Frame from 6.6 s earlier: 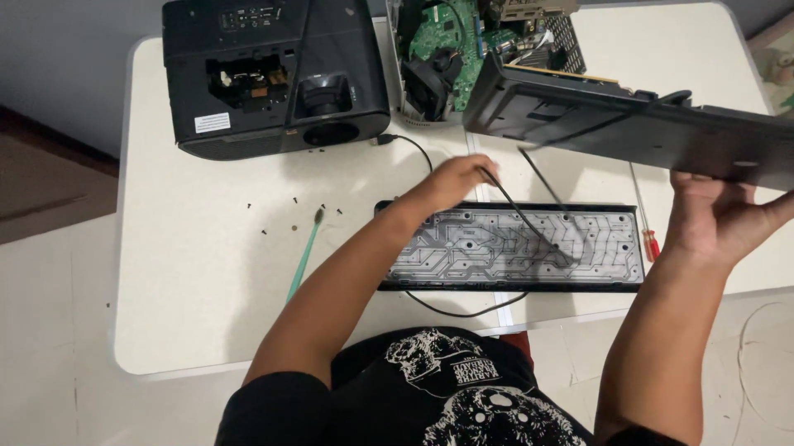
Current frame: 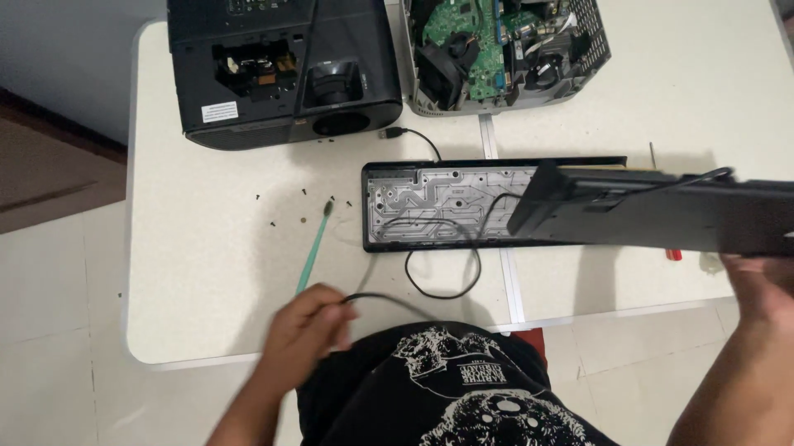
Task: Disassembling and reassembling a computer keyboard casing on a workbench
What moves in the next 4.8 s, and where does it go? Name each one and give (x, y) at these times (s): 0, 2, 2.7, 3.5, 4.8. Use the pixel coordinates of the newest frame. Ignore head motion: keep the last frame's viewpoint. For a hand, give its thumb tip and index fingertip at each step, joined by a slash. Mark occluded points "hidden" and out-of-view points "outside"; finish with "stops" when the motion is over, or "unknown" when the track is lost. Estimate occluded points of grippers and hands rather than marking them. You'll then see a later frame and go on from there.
black keyboard back cover: (664, 213) (627, 233) (611, 229) (610, 245) (590, 248)
black USB cable: (385, 295) (327, 253) (306, 285) (289, 254) (289, 254)
left hand: (338, 308)/(352, 314) (427, 270)/(424, 272) (259, 287)/(259, 294) (339, 224)/(336, 213) (370, 245)/(376, 245)
right hand: outside/(784, 191) (752, 233)/(696, 205) (713, 230)/(661, 207) (690, 243)/(632, 224) (654, 244)/(603, 231)

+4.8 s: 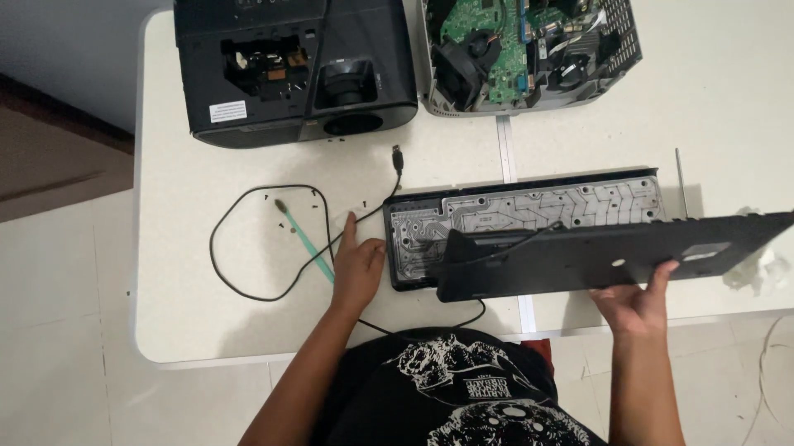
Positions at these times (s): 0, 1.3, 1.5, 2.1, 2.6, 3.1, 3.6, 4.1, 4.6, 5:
black keyboard back cover: (608, 259) (597, 248) (584, 245) (557, 239) (577, 261) (538, 229) (532, 232) (529, 231) (529, 232) (517, 249)
left hand: (380, 249)/(386, 249) (426, 288)/(420, 270) (416, 286)/(412, 277) (418, 283)/(405, 283) (449, 306)/(433, 295) (397, 267)/(386, 269) (395, 264)/(385, 267) (395, 262)/(384, 267) (400, 258)/(385, 247) (391, 269)/(377, 250)
right hand: (677, 260)/(621, 240) (668, 243)/(615, 222) (651, 240)/(607, 221) (622, 263)/(603, 255) (642, 282)/(626, 290) (597, 258)/(592, 264) (590, 261)/(586, 269) (588, 263)/(579, 275) (672, 239)/(684, 229) (653, 258)/(663, 254)

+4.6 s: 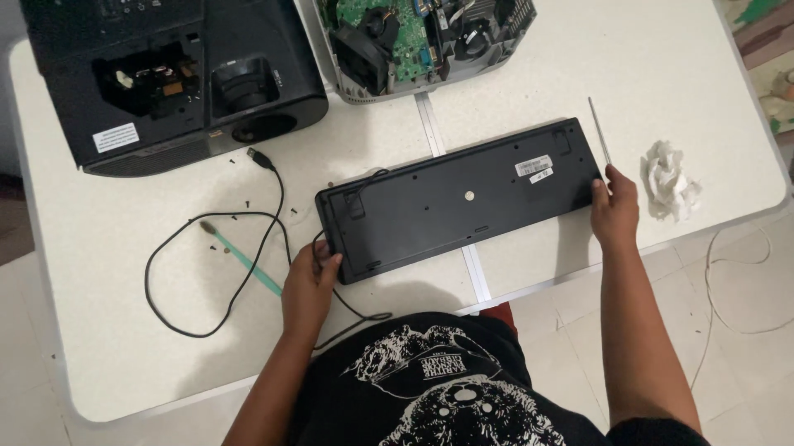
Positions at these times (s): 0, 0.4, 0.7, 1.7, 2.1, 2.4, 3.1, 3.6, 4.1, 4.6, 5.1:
black keyboard back cover: (465, 199) (458, 219) (454, 225) (457, 219) (457, 217) (456, 215) (455, 216) (458, 214) (454, 219) (455, 211) (465, 215)
left hand: (339, 252)/(323, 244) (332, 265)/(316, 248) (331, 277)/(311, 259) (331, 280)/(309, 255) (334, 274)/(310, 248) (333, 273)/(310, 247) (334, 268)/(311, 243) (308, 228)/(307, 224) (318, 229)/(306, 225) (310, 230)/(301, 213) (334, 250)/(327, 236)
right hand: (599, 180)/(608, 168) (587, 201)/(596, 196) (579, 207)/(586, 200) (581, 195)/(594, 179) (578, 190)/(595, 173) (576, 189)/(593, 173) (575, 192)/(589, 181) (581, 177)/(585, 171) (591, 186)/(589, 172) (597, 181)/(598, 169) (617, 190)/(607, 173)

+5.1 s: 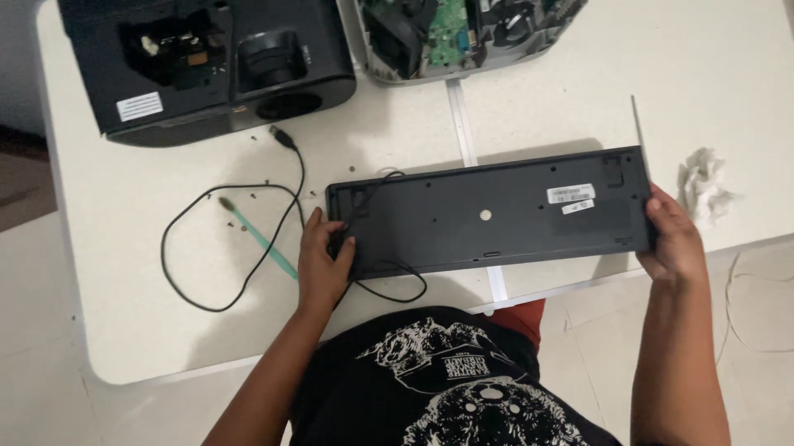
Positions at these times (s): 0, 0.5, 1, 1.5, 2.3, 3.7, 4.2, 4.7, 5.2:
black keyboard back cover: (488, 216) (495, 215) (504, 229) (517, 274) (521, 274) (491, 222) (479, 221) (477, 220) (488, 222)
left hand: (350, 241)/(344, 226) (308, 237)/(307, 225) (322, 247)/(324, 253) (326, 271)/(331, 275) (325, 290)/(329, 285) (332, 266)/(327, 258) (335, 260)/(328, 250) (335, 262)/(329, 254) (346, 249)/(333, 233)
right hand: (651, 201)/(641, 183) (666, 195)/(651, 178) (681, 216)/(656, 188) (689, 284)/(692, 238) (689, 278)/(684, 224) (644, 177)/(637, 166) (620, 172)/(619, 165) (610, 179)/(605, 166) (627, 195)/(625, 180)

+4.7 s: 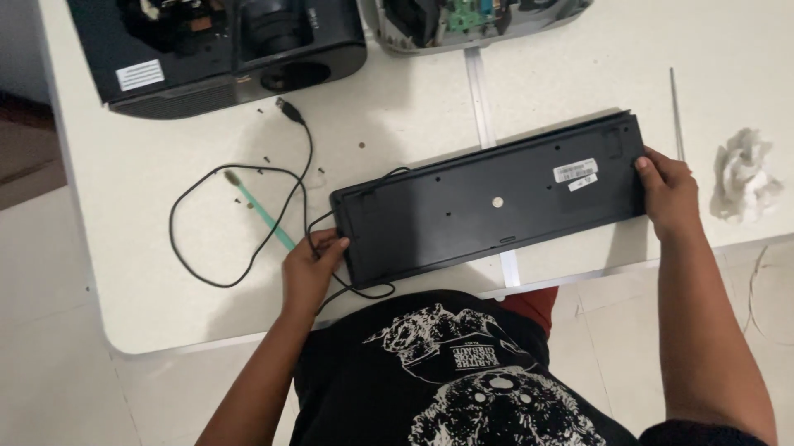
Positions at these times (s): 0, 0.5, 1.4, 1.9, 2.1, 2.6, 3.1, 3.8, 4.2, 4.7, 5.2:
black keyboard back cover: (493, 202) (505, 204) (519, 184) (521, 185) (523, 184) (525, 178) (525, 178) (526, 188) stops
black USB cable: (282, 216) (278, 220) (278, 220) (288, 207) (293, 204) (292, 200) stops
left hand: (343, 241)/(338, 232) (355, 228)/(342, 211) (370, 203)/(355, 178) (389, 181)/(405, 178) (417, 159)/(420, 140) (429, 147)/(432, 138) (441, 142)/(439, 136) (443, 145)/(449, 141) stops
right hand: (641, 161)/(636, 147) (658, 178)/(657, 162) (650, 151)/(681, 134) (643, 150)/(675, 129) (570, 156)/(591, 112) (508, 239)/(470, 181) (498, 241)/(463, 166) (624, 231)/(693, 167) (637, 225)/(696, 171) (646, 224)/(688, 174) (674, 187)/(677, 178)

